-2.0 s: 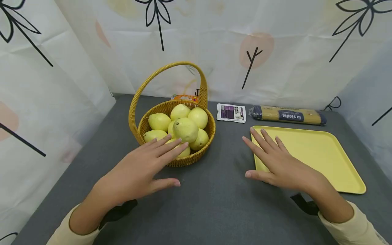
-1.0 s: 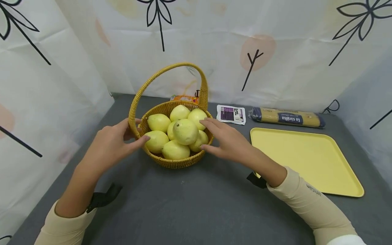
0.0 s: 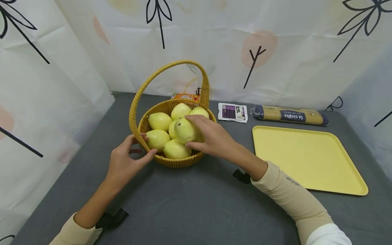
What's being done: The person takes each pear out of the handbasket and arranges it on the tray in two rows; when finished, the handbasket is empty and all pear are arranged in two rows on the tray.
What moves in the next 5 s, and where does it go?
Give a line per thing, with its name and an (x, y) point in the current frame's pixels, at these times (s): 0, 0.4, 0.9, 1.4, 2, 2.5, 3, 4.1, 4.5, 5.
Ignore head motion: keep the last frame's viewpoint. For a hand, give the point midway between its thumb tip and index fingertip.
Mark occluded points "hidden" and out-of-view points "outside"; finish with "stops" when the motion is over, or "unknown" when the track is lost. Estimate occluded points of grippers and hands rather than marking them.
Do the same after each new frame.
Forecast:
yellow-green pear: (187, 131) (195, 132) (216, 127) (239, 121) (261, 121) (264, 129) stops
right hand: (184, 131) (194, 133) (213, 127) (238, 120) (260, 118) (260, 125) (261, 125) (200, 138) (196, 139) (195, 131)

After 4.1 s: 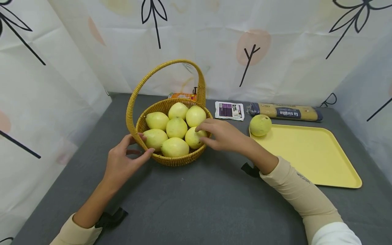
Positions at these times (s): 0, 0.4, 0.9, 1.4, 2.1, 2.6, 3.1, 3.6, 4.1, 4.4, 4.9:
yellow-green pear: (195, 137) (195, 138) (194, 137) (195, 136) (209, 119) (210, 122) (233, 126) (264, 110) (287, 113) (286, 122) (282, 127)
right hand: (197, 136) (193, 137) (192, 129) (191, 136) (207, 115) (209, 117) (232, 121) (264, 102) (287, 106) (285, 116) (282, 121)

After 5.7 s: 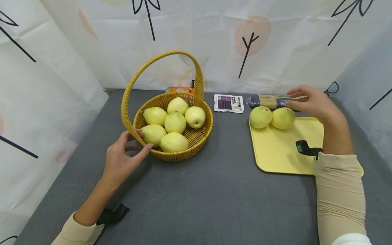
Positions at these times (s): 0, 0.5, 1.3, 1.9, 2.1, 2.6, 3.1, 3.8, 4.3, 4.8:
yellow-green pear: (195, 117) (195, 117) (193, 116) (189, 110) (187, 117) (190, 128) (192, 130) (209, 125) (221, 130) (252, 114)
right hand: (287, 97) (226, 108) (187, 117) (186, 109) (183, 113) (187, 127) (188, 129) (206, 124) (219, 130) (250, 114)

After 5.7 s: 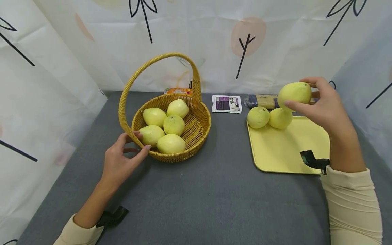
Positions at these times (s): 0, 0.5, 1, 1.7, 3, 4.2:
yellow-green pear: (295, 97) (300, 97) (306, 99) (307, 116) (303, 119) (303, 119)
right hand: (294, 91) (301, 90) (307, 92) (306, 109) (294, 98) (188, 116)

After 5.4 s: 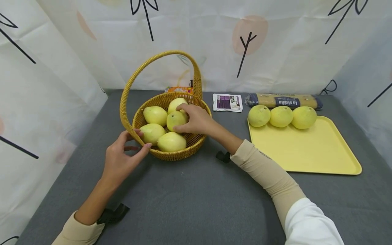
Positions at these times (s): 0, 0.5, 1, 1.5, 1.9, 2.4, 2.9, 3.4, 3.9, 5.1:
yellow-green pear: (176, 121) (178, 120) (184, 127) (185, 132) (185, 134) (188, 133) (207, 118) (256, 103) (289, 99) (335, 109)
right hand: (174, 120) (175, 118) (179, 122) (178, 128) (175, 132) (179, 132) (200, 115) (251, 97) (287, 94) (340, 96)

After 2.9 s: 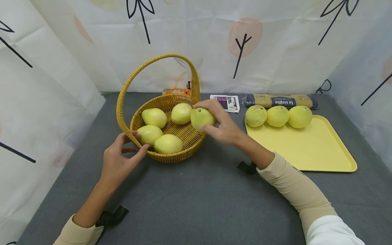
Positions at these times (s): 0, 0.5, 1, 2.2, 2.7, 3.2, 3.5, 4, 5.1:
yellow-green pear: (203, 119) (251, 103) (283, 99) (329, 108) (322, 117) stops
right hand: (197, 116) (247, 98) (282, 94) (334, 95) (323, 105) (327, 104) (326, 102) (311, 93) (190, 117)

